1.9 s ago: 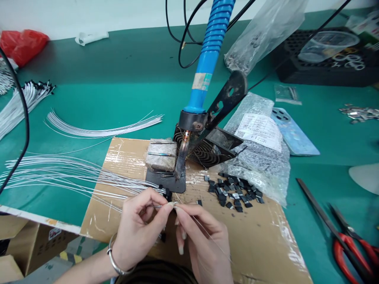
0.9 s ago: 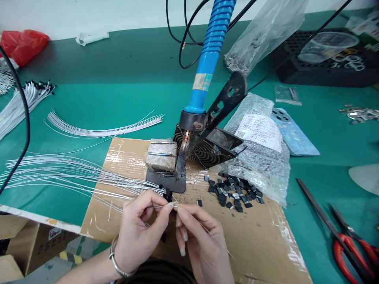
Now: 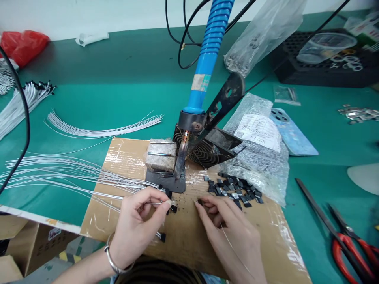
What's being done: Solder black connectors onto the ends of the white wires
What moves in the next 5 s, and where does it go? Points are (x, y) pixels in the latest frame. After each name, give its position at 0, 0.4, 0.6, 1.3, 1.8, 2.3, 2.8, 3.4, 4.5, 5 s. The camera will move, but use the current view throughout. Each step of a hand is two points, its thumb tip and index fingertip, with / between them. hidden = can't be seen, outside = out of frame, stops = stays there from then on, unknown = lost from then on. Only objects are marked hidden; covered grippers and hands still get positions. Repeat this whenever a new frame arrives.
pair of white wires: (107, 195) (108, 194) (108, 194) (109, 191) (110, 189) (109, 189) (111, 181) (112, 178) (115, 175) (115, 174)
small black connector: (199, 202) (193, 201) (190, 201) (176, 200) (176, 199) (176, 199) (177, 194) (178, 187) (178, 185) (178, 184)
thin solder wire: (232, 248) (237, 241) (236, 234) (215, 226) (214, 225) (215, 226) (208, 217) (206, 221) (206, 218) (205, 216)
left hand: (167, 201)/(170, 206) (167, 201)/(170, 208) (169, 202)/(170, 207) (171, 201)/(169, 209) (171, 200)/(169, 208) (173, 202)/(170, 209) (173, 194)/(169, 199) (172, 186)/(169, 191) (172, 183)/(170, 189) (173, 181)/(170, 186)
right hand: (200, 201)/(198, 201) (197, 204)/(195, 205) (193, 201)/(193, 201) (179, 197)/(177, 201) (178, 196)/(177, 201) (178, 197)/(176, 202) (206, 199)/(193, 195) (193, 200)/(195, 216) (192, 196)/(194, 213) (191, 196)/(194, 211)

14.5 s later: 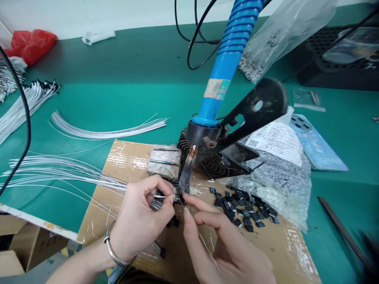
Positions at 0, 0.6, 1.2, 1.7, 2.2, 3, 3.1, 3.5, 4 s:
left hand: (171, 197)/(172, 202) (171, 196)/(172, 202) (171, 198)/(172, 204) (171, 198)/(172, 204) (172, 198)/(173, 205) (172, 198)/(173, 206) (172, 199)/(173, 205) (169, 199)/(169, 205) (128, 165)/(132, 163)
right hand: (188, 210)/(188, 223) (188, 210)/(188, 223) (190, 208)/(187, 221) (189, 209)/(187, 222) (188, 210)/(187, 221) (187, 208)/(186, 220) (188, 209)/(186, 221) (184, 213)/(184, 224) (312, 222)/(262, 210)

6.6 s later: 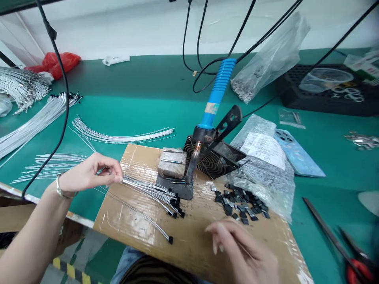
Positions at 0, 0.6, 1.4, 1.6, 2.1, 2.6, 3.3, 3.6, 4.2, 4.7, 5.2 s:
thin solder wire: hidden (209, 239) (214, 245) (212, 226) (214, 231) stops
pair of white wires: (113, 174) (123, 193) (122, 178) (124, 179) (125, 187) (125, 188) (125, 189) (126, 190) stops
left hand: (122, 180)/(116, 186) (131, 195)/(125, 202) (176, 216)/(178, 227) (178, 210)/(176, 217) (180, 206)/(174, 213) (179, 207)/(174, 216) (180, 212)/(175, 218) (181, 209)/(176, 218) (182, 207)/(177, 215) (181, 206)/(175, 214) (178, 207)/(175, 218)

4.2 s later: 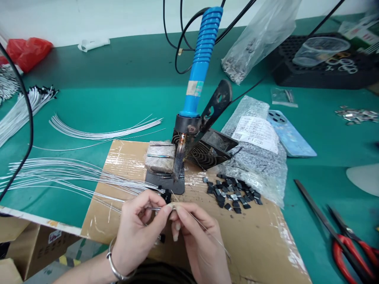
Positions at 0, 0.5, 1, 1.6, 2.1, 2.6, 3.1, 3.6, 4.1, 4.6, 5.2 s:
thin solder wire: (204, 227) (203, 228) (204, 228) (204, 226) (203, 230) (261, 243) (274, 256) (227, 233) (218, 234) (215, 236) (209, 230)
pair of white wires: (107, 196) (106, 197) (106, 198) (106, 196) (106, 197) (105, 197) (105, 194) (107, 191) (110, 187) (111, 187) (111, 181)
small black connector: (227, 207) (227, 207) (227, 207) (227, 207) (227, 207) (226, 206) (207, 204) (185, 202) (179, 202) (179, 202) (177, 194)
left hand: (171, 204)/(166, 213) (169, 204)/(164, 213) (167, 205)/(164, 217) (165, 205)/(165, 217) (166, 203)/(165, 214) (164, 201)/(166, 206) (163, 199)/(165, 207) (167, 200)/(166, 207) (173, 201)/(171, 210) (172, 201)/(171, 208) (171, 194)/(169, 198)
right hand: (179, 207)/(172, 209) (175, 209)/(170, 215) (176, 210)/(172, 218) (176, 211)/(172, 219) (177, 210)/(169, 213) (231, 213)/(227, 205) (226, 211)/(231, 213) (186, 199)/(185, 199) (180, 199)/(176, 196) (183, 199)/(176, 197) (198, 206)/(199, 227)

